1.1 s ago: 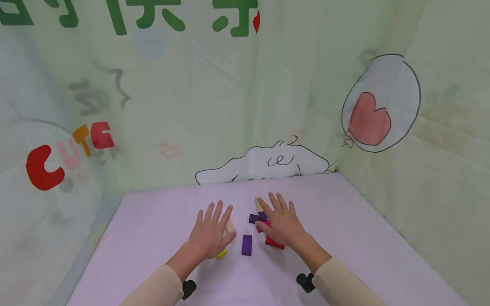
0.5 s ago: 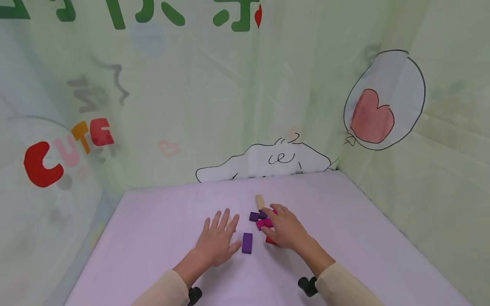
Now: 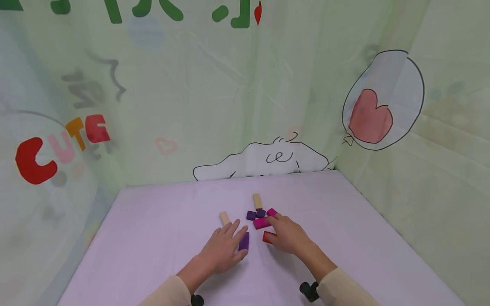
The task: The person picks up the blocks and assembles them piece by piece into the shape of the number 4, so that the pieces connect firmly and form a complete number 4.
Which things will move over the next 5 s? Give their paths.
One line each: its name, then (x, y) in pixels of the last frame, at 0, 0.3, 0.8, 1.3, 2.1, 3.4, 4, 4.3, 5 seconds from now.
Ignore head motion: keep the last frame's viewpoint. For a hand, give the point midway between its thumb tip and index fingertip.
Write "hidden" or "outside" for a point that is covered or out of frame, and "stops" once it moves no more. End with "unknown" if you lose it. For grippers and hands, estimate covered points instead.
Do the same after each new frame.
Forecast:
long purple block: (244, 241) (244, 241) (244, 241) (246, 244) (248, 250) (255, 269) (256, 274) stops
left hand: (258, 238) (260, 244) (256, 244) (257, 247) (260, 250) (267, 272) (268, 280) (268, 281) (268, 285)
right hand: (277, 230) (278, 236) (279, 239) stops

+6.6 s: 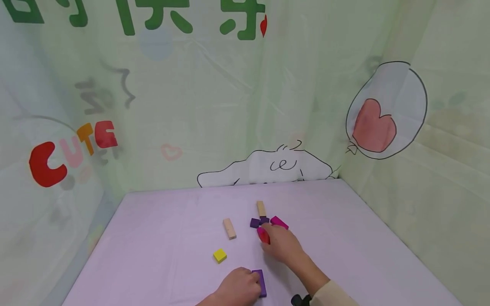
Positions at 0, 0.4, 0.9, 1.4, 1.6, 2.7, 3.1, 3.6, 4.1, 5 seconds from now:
long red block: (265, 237) (260, 239) (255, 247) (253, 251) (253, 252) (253, 254) (253, 254) (253, 254) (253, 254) (255, 258)
right hand: (273, 236) (268, 239) (263, 247) (261, 252) (261, 253) (261, 256) (261, 256) (261, 256) (262, 255) (263, 226)

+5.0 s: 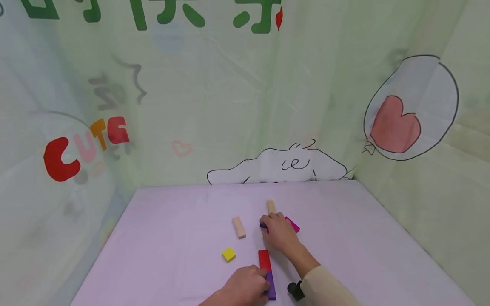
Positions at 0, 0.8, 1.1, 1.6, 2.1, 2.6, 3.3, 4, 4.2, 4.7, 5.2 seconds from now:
small dark purple square block: (263, 224) (264, 223) (263, 223) (263, 222) (262, 223) (261, 225) (264, 234) (264, 244) stops
right hand: (273, 228) (275, 225) (275, 223) (274, 223) (271, 223) (270, 226) (272, 235) (273, 245) stops

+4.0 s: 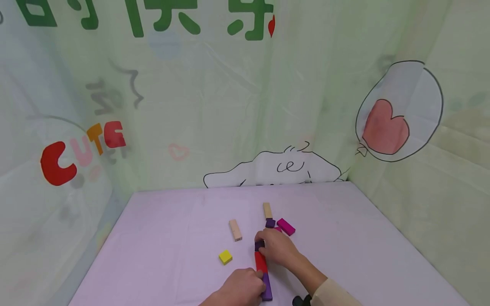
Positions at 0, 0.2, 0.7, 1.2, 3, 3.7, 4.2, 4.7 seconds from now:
right hand: (268, 246) (268, 247) (268, 248) (268, 250) (283, 209) (278, 207) stops

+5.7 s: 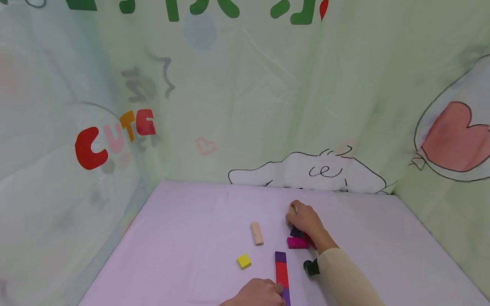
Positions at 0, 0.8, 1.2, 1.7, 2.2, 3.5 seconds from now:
long plain wooden block: (291, 212) (287, 214) (284, 222) (282, 229) (280, 236) (278, 240)
right hand: (302, 210) (297, 211) (294, 218) (291, 225) (289, 233) (288, 236)

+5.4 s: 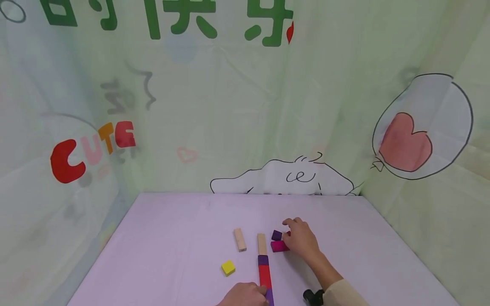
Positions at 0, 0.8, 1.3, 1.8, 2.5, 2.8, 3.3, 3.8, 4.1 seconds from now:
long magenta block: (295, 239) (295, 239) (292, 239) (293, 239) (290, 242) (284, 247) (276, 256) (275, 259) (275, 260)
right hand: (295, 229) (304, 238) (305, 239) (306, 239) (301, 242) (294, 248) (288, 256) (287, 260) (286, 261)

